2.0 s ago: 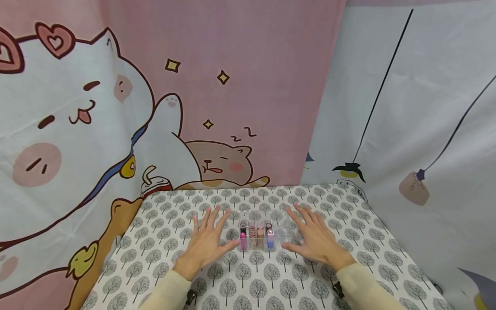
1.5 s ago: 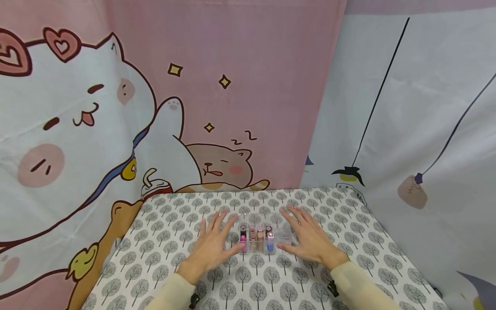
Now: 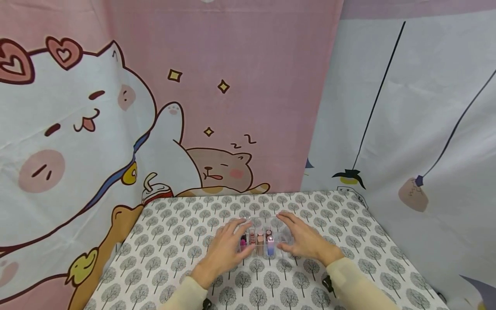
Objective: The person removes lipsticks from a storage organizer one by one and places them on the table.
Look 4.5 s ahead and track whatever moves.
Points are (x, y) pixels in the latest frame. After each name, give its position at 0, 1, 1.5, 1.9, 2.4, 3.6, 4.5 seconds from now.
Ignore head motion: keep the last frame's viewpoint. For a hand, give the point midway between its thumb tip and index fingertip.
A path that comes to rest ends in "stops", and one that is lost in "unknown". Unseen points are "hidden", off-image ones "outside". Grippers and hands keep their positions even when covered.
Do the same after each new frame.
left hand: (259, 235) (272, 239) (277, 239) stops

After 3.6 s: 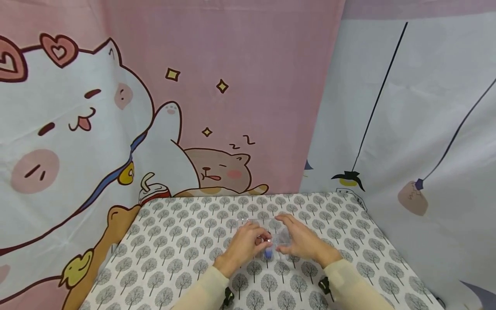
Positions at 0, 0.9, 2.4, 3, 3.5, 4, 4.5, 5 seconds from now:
pink and blue gradient lipstick: (268, 250) (269, 245) (251, 222) (237, 215) (228, 217) (227, 224) (226, 229) (226, 231)
left hand: (277, 242) (277, 239) (258, 218) (242, 210) (234, 213) (233, 219) (233, 223) (232, 224)

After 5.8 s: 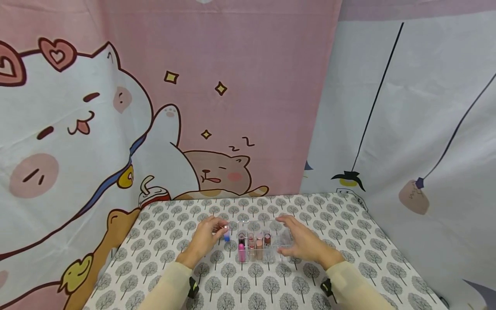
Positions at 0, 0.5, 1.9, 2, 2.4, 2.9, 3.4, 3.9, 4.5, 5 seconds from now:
left hand: (232, 228) (232, 226) (241, 222) (243, 223) (250, 225) (262, 229) (271, 235) (275, 236) stops

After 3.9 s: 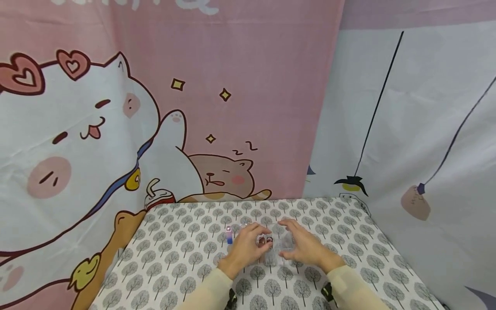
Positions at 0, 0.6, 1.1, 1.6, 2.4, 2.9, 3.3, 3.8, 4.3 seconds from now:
dark red lipstick with clear cap: (270, 243) (270, 243) (269, 241) (269, 241) (269, 240) (267, 235) (266, 232) (259, 227) (247, 222)
left hand: (277, 239) (278, 240) (278, 241) (277, 242) (277, 240) (276, 234) (274, 231) (266, 225) (254, 219)

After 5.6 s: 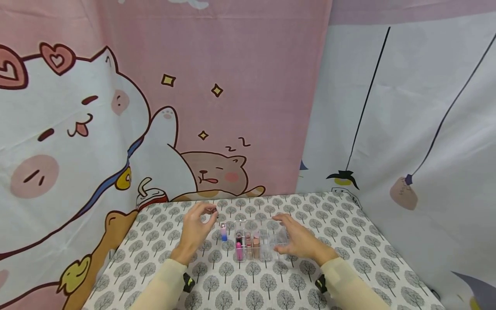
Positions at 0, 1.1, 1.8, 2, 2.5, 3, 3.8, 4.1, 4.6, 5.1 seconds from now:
dark red lipstick with clear cap: (214, 215) (212, 228) stops
left hand: (221, 212) (218, 224) (220, 229) (220, 230) (219, 230) (219, 229) (223, 225) (226, 225) (233, 229) (244, 234)

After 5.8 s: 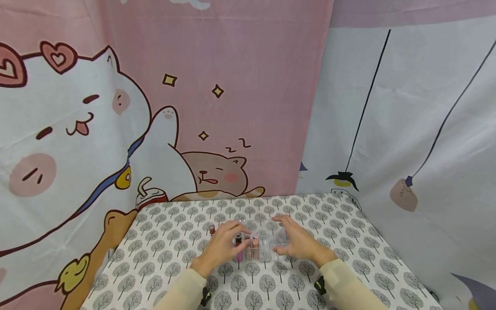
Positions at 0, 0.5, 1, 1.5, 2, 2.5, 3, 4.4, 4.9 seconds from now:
rose-gold lipstick: (256, 248) (256, 248) (256, 248) (256, 248) (256, 247) (256, 246) (256, 243) (246, 233) (239, 229)
left hand: (256, 239) (262, 242) (263, 243) (263, 244) (263, 243) (263, 242) (263, 238) (252, 227) (244, 225)

